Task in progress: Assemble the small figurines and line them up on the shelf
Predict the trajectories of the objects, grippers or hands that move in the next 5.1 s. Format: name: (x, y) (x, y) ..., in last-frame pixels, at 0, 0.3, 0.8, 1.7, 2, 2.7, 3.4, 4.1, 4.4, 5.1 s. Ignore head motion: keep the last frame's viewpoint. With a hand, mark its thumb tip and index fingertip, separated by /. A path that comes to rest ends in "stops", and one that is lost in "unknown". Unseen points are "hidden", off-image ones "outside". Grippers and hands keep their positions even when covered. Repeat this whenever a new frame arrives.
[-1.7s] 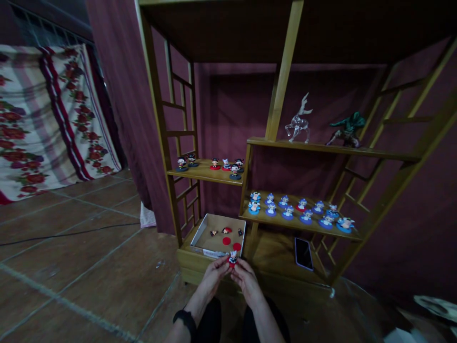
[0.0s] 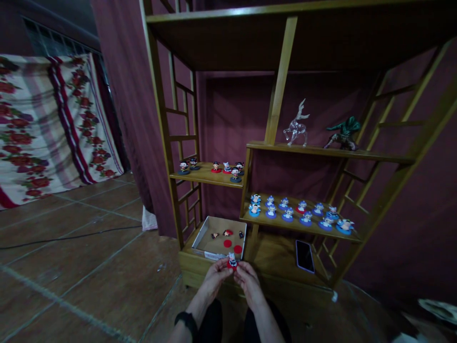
small white figurine on a red base: (232, 261) (232, 261) (232, 262) (234, 263) (233, 264) (233, 270) (239, 271) (236, 268) (231, 264) (234, 263)
left hand: (232, 271)/(233, 259) (233, 270)/(233, 261) (233, 271)/(233, 261) (237, 274)/(233, 263) (238, 275)/(235, 264) (234, 276)/(237, 265) (234, 282)/(240, 266) (234, 275)/(238, 264) stops
right hand: (240, 269)/(239, 266) (240, 269)/(238, 263) (239, 270)/(237, 262) (239, 271)/(238, 263) (239, 271)/(238, 264) (236, 275)/(236, 265) (237, 279)/(238, 264) (237, 277)/(237, 263) (236, 273)/(236, 262) (239, 272)/(239, 265)

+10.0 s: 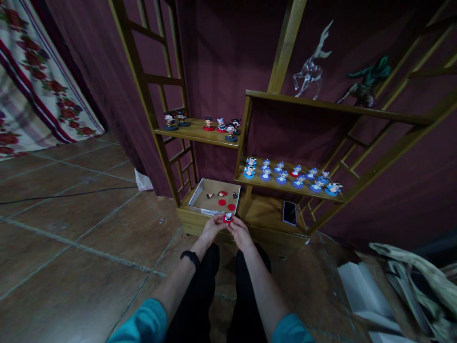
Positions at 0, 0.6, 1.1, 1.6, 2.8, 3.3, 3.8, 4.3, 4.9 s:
small white figurine on a red base: (228, 218) (228, 218) (228, 217) (227, 216) (212, 209) (220, 214) (228, 221) (230, 223) (233, 228)
left hand: (229, 225)/(227, 216) (229, 224)/(228, 216) (227, 223)/(228, 217) (226, 223)/(228, 217) (218, 215)/(216, 209) (224, 222)/(223, 212) (227, 229)/(231, 220) (227, 230)/(231, 220) (228, 232)/(232, 226)

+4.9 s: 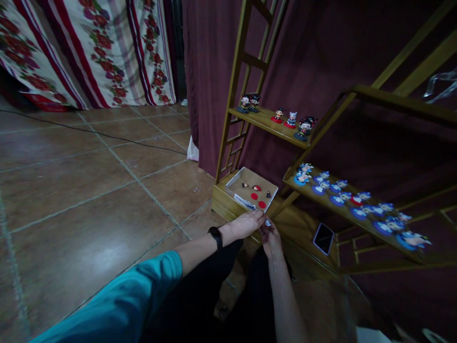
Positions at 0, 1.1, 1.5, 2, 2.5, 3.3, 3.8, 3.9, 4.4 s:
small white figurine on a red base: (267, 224) (256, 208) stops
left hand: (263, 225)/(268, 222) (258, 216)/(257, 209) (257, 210)/(258, 205) (257, 210)/(255, 203) (254, 208)/(256, 209) stops
right hand: (263, 226)/(266, 217) (260, 217)/(260, 210) (260, 213)/(260, 208) (261, 213)/(261, 206) (265, 211)/(262, 209) stops

